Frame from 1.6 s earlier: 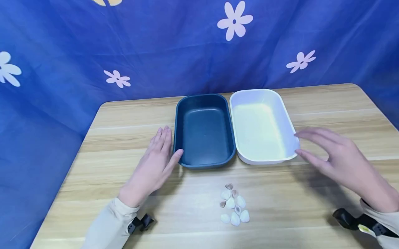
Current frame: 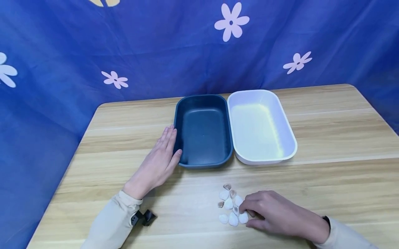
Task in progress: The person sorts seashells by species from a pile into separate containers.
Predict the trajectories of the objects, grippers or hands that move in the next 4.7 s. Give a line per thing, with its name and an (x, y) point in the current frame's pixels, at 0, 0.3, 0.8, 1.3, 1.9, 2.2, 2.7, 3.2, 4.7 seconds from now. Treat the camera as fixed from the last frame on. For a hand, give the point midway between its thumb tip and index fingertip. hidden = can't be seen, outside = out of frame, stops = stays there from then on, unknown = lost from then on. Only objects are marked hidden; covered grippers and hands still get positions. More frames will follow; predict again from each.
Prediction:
white ribbed seashell: (244, 218) (245, 218) (249, 209) (250, 207) (239, 191) (226, 161) (211, 149) (198, 148) (190, 151)
right hand: (235, 221) (236, 221) (238, 213) (240, 211) (229, 192) (216, 165) (200, 152) (188, 150) (180, 153)

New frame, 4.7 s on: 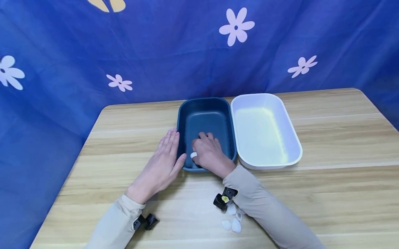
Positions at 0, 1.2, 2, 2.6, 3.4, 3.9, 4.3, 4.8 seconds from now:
white ribbed seashell: (243, 206) (243, 206) (243, 206) (243, 206) (242, 206) (240, 205) (240, 207) (232, 208)
right hand: (184, 156) (183, 156) (225, 185) (234, 208) (232, 207) (230, 208) (228, 209) (220, 209)

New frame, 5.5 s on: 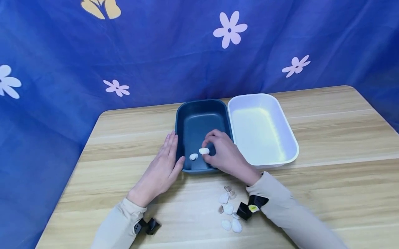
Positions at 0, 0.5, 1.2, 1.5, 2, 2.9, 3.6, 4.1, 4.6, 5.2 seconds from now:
white ribbed seashell: (204, 151) (202, 153) (202, 155) stops
right hand: (192, 154) (192, 156) (192, 157) (191, 157) (190, 157) (188, 159) (187, 160) (186, 157) (193, 150) (221, 195)

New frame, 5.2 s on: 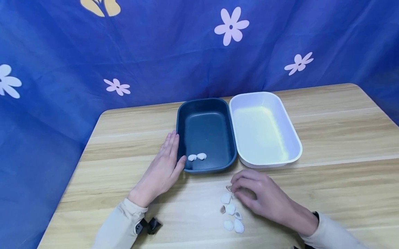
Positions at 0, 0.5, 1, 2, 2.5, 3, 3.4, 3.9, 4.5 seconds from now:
white ribbed seashell: (226, 199) (226, 199) (225, 200) (227, 200) (225, 188) (219, 151) (211, 147) (210, 152) (208, 155)
right hand: (223, 195) (216, 204) (215, 203) (215, 204) (214, 189) (208, 154) (200, 149) (199, 153) (201, 158)

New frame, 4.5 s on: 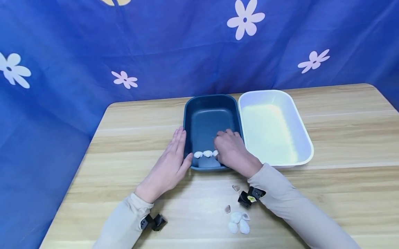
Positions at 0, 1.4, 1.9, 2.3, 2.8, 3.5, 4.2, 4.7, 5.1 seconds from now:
right hand: (208, 155) (207, 145) (219, 160) (230, 192) (229, 217) (227, 219) (227, 220) (224, 216) (224, 212)

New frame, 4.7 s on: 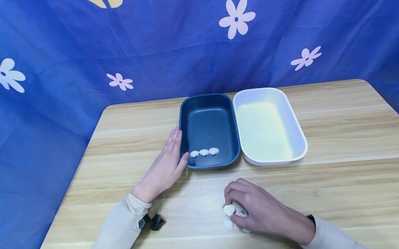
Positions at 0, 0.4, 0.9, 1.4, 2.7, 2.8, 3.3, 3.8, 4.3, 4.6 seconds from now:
white ribbed seashell: (229, 210) (229, 206) (233, 195) (228, 171) (222, 142) (222, 144) (221, 148) stops
right hand: (220, 214) (220, 210) (223, 198) (217, 174) (212, 142) (212, 143) (216, 146) (215, 147) (212, 143) (212, 145)

